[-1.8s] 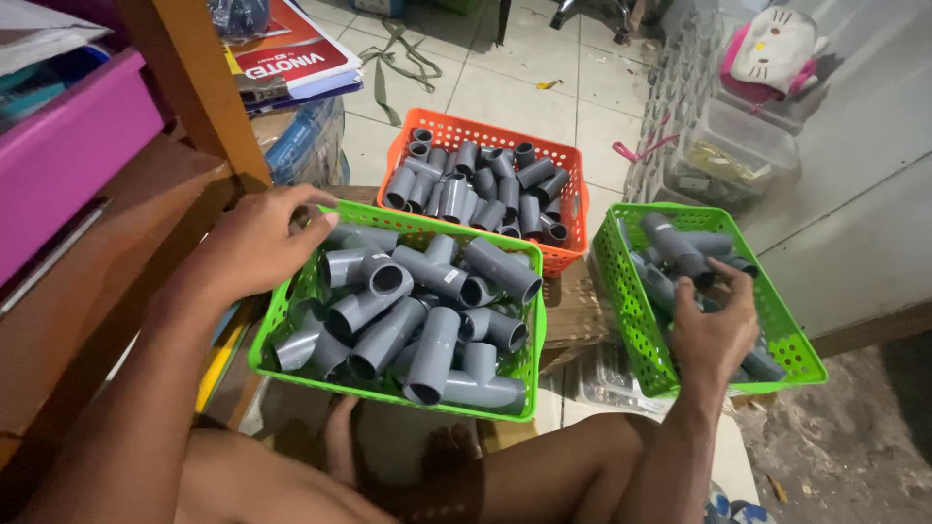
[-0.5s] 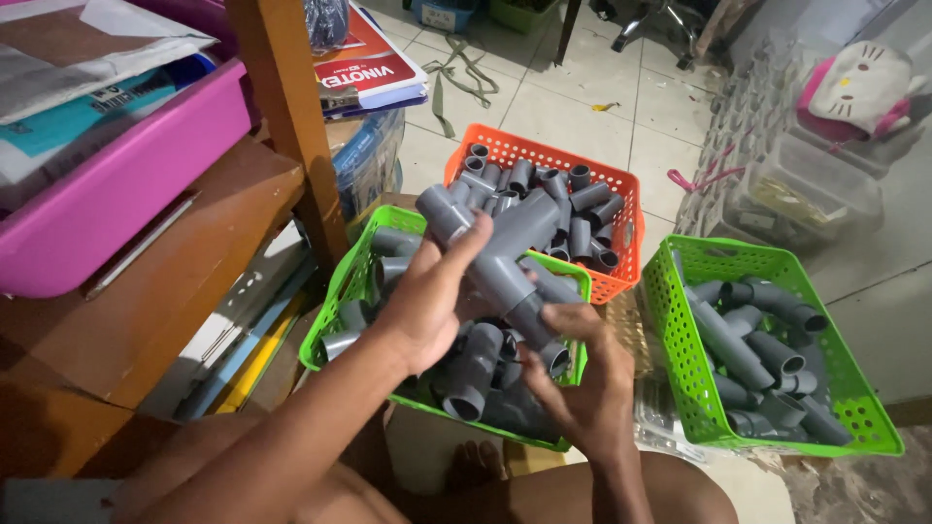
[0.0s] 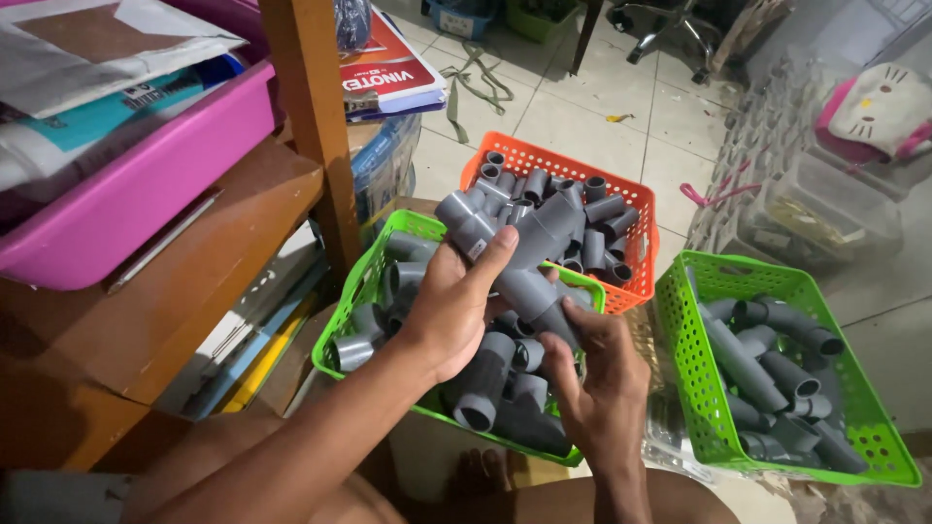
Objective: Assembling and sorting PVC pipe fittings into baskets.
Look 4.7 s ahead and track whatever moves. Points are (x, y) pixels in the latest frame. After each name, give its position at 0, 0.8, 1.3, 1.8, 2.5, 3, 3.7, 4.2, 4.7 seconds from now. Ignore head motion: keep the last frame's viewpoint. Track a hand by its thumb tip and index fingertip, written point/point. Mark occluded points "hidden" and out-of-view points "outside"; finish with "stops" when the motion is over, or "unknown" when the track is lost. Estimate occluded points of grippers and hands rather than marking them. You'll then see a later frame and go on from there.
gray PVC tee fitting: (513, 262) (504, 262) (497, 256) (508, 285) (510, 311) (521, 366) (510, 408) (503, 402) (489, 258)
short gray PVC pipe piece: (558, 323) (560, 320) (556, 310) (599, 218) hidden hidden hidden hidden hidden
short gray PVC pipe piece: (561, 214) (544, 213) (532, 207) (564, 271) (608, 353) hidden hidden hidden hidden
short gray PVC pipe piece: (456, 211) (448, 221) (440, 220) (487, 232) (515, 252) (570, 312) (589, 360) (615, 364) (577, 209)
left hand: (513, 231)/(517, 218) (501, 231)/(505, 215) (491, 223)/(494, 217) (522, 250)/(530, 257) (538, 274)/(526, 287) (576, 348)/(572, 339) (578, 374)/(553, 403) (567, 364)/(561, 396) (491, 238)/(496, 202)
right hand: (548, 344)/(566, 314) (538, 339)/(561, 310) (543, 333)/(562, 304) (619, 311)/(691, 259) (645, 342)/(632, 338) (627, 321)/(613, 275) (615, 378)/(595, 355) (644, 339)/(633, 328) (688, 310)/(713, 268)

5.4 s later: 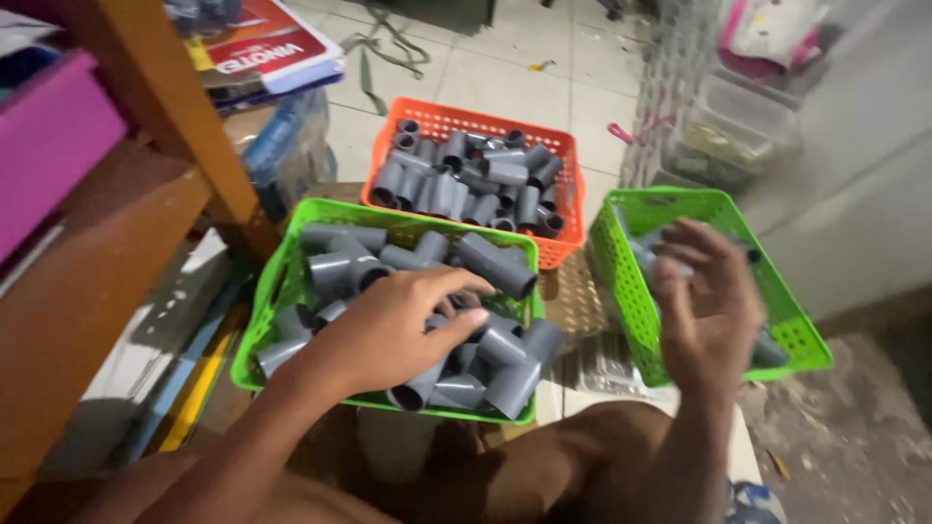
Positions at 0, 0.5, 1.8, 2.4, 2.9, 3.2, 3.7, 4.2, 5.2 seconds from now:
gray PVC tee fitting: (657, 284) (661, 279) (499, 306) (459, 289) (483, 344) (477, 389) (480, 425) (526, 276) (564, 272)
short gray PVC pipe piece: hidden hidden (569, 313) (553, 286) (498, 171) (498, 179) (498, 179) (498, 179) hidden
short gray PVC pipe piece: hidden hidden (508, 225) (458, 219) (492, 271) (508, 314) (450, 173) (446, 175) hidden
short gray PVC pipe piece: hidden hidden (435, 312) (416, 296) (431, 331) (432, 361) (444, 319) (454, 280) (416, 127)
left hand: (483, 318)/(490, 297) (527, 434)/(545, 392) (494, 308)/(508, 268) (471, 283)/(469, 268) (488, 344)/(488, 320) (490, 377)/(497, 366) (489, 405)/(490, 410) (467, 306)/(479, 263) (308, 158)/(329, 138)
right hand: (666, 260)/(687, 226) (669, 317)/(673, 275) (545, 344)/(534, 277) (564, 258)/(548, 276) (559, 245)/(544, 198) (518, 300)/(494, 307) (546, 242)/(540, 186) (557, 260)/(534, 256) (591, 254)/(577, 249)

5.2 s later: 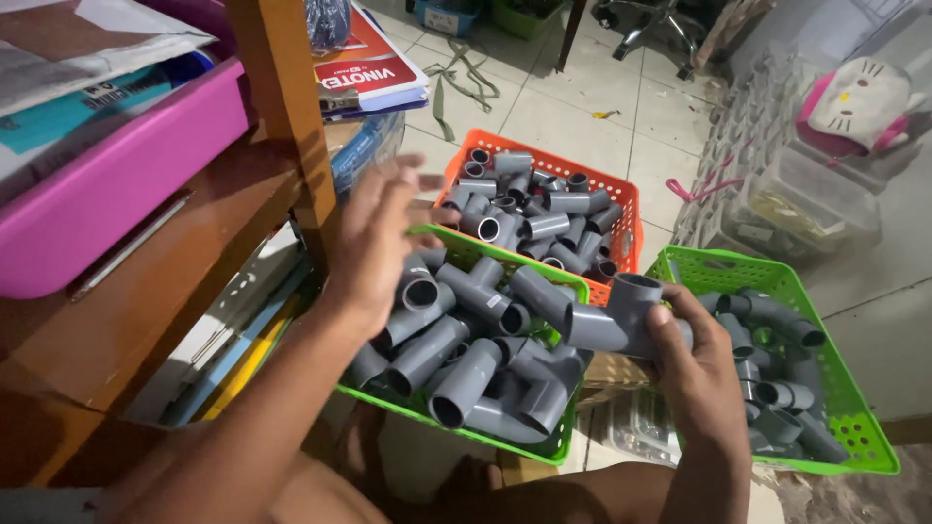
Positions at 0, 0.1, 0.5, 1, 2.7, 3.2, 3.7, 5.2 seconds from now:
gray PVC tee fitting: (626, 322) (615, 314) (560, 336) (515, 316) (493, 312) stops
gray PVC tee fitting: (772, 313) (772, 313) (772, 313) (772, 313) (772, 313) (772, 313) (764, 310) (749, 275)
left hand: (412, 177)/(430, 162) (382, 163)/(400, 149) (348, 149)/(364, 136) (365, 149)/(380, 140) (505, 265)/(508, 259) (506, 266)/(510, 263) (508, 277)/(512, 274) (521, 279)/(530, 257)
right hand: (656, 310)/(641, 302) (633, 318)/(628, 310) (591, 344)/(589, 302) (549, 363)/(556, 313) (790, 342)/(800, 309) unknown

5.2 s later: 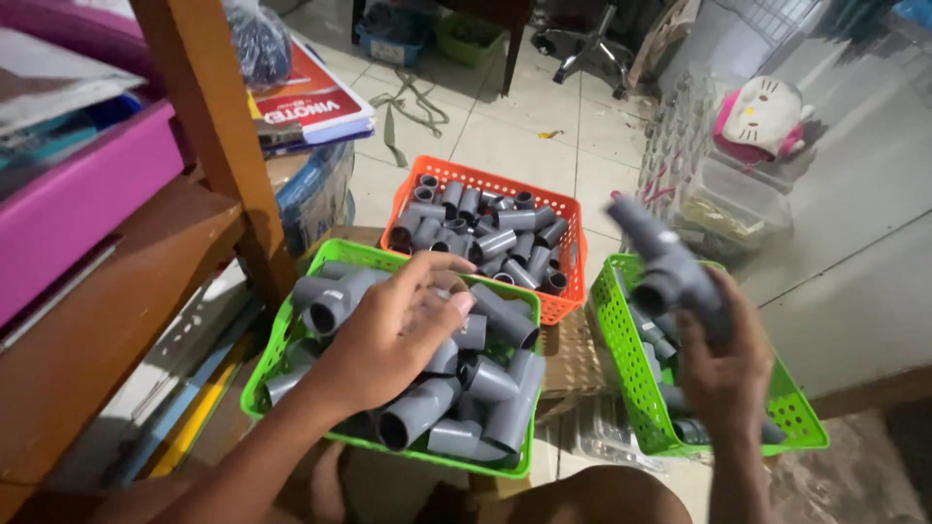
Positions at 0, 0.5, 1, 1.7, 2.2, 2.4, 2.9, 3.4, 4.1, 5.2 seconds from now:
gray PVC tee fitting: (673, 277) (434, 284) (410, 272) (411, 267) (400, 264) (367, 243) (363, 247) (428, 471) (342, 255) (400, 350)
short gray PVC pipe piece: (717, 320) (509, 319) (501, 303) hidden hidden hidden (541, 266) hidden hidden hidden
short gray PVC pipe piece: (629, 215) (371, 236) (346, 230) (350, 212) (337, 207) (291, 187) (297, 183) (491, 396) hidden hidden
left hand: (464, 299)/(473, 276) (400, 240)/(444, 270) (371, 228)/(414, 254) (383, 219)/(420, 240) (371, 220)/(407, 239) (330, 188)/(378, 213) (341, 195)/(383, 224) (491, 446)/(476, 448) (370, 271)/(360, 212) (413, 332)/(412, 298)
right hand: (680, 316)/(706, 269) (485, 333)/(488, 278) (494, 321)/(499, 290) unknown

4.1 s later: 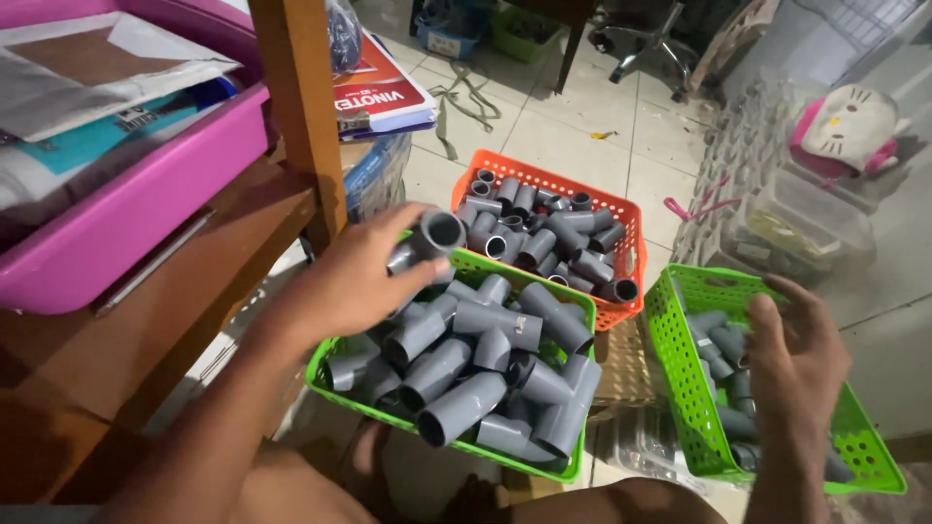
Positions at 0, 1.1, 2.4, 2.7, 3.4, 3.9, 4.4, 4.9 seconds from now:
gray PVC tee fitting: (422, 247) (460, 342) stops
gray PVC tee fitting: hidden (717, 339) (719, 334) (725, 327) (702, 308) (500, 287) (465, 272) (472, 295)
short gray PVC pipe piece: hidden hidden hidden hidden (757, 353) (570, 314) (584, 347) (526, 226)
short gray PVC pipe piece: hidden hidden hidden hidden (725, 260) (506, 224) (486, 215) (497, 237)
short gray PVC pipe piece: hidden hidden hidden hidden (644, 278) (416, 279) (380, 255) (393, 267)
left hand: (444, 265)/(434, 206) (478, 330)/(475, 295) (480, 329)/(477, 293) (480, 328)/(476, 294) (521, 303)/(528, 244) (477, 271)/(485, 242) (440, 251)/(448, 219) (451, 269)/(467, 250)
right hand: (762, 300)/(767, 279) (704, 358)/(714, 338) (711, 348)/(721, 353) (711, 341)/(737, 337) (710, 360)/(737, 320) (561, 334)/(560, 300) (595, 377)/(606, 344) (625, 306)/(635, 258)

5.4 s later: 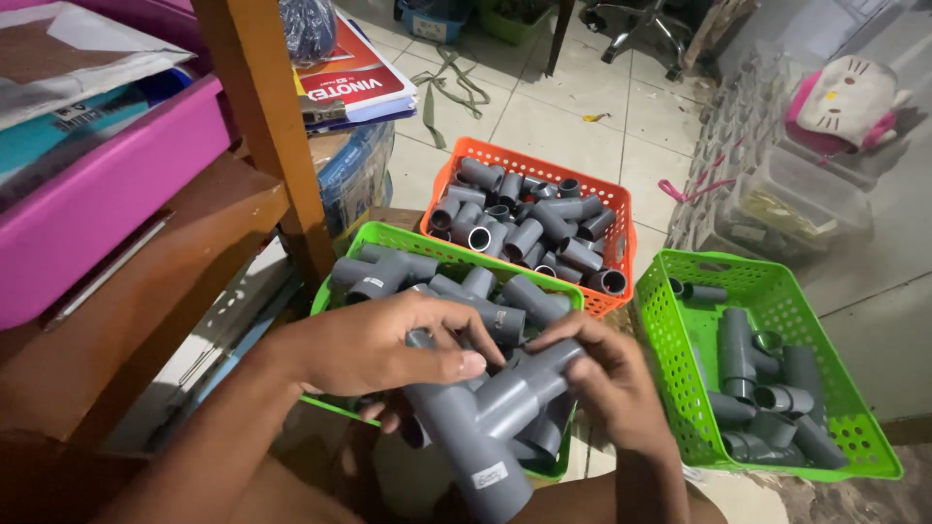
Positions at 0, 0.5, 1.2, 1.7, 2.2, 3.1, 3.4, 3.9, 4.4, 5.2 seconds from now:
gray PVC tee fitting: (473, 429) (486, 407) (582, 333) (623, 316) (630, 316) (626, 304) (611, 306) (589, 305) (569, 311) (574, 312)
short gray PVC pipe piece: (555, 364) (465, 239) hidden hidden hidden hidden hidden hidden hidden hidden
short gray PVC pipe piece: (422, 349) (424, 332) (429, 322) (475, 175) stops
left hand: (480, 365)/(496, 369) (484, 342)/(487, 345) (440, 293)/(444, 312) (466, 213)/(479, 183) (457, 290)/(440, 272) (410, 272)/(403, 265) (417, 266)/(409, 256) (426, 265)/(411, 266) (438, 269)/(442, 261) (440, 259)/(444, 252)
right hand: (576, 361)/(539, 350) (588, 340)/(559, 278) (626, 355)/(603, 284) (659, 327)/(633, 275) (670, 336)/(646, 274) (667, 329)/(654, 272) (648, 328)/(642, 271) (625, 329)/(620, 275) (601, 335)/(602, 277) (610, 336)/(610, 275)

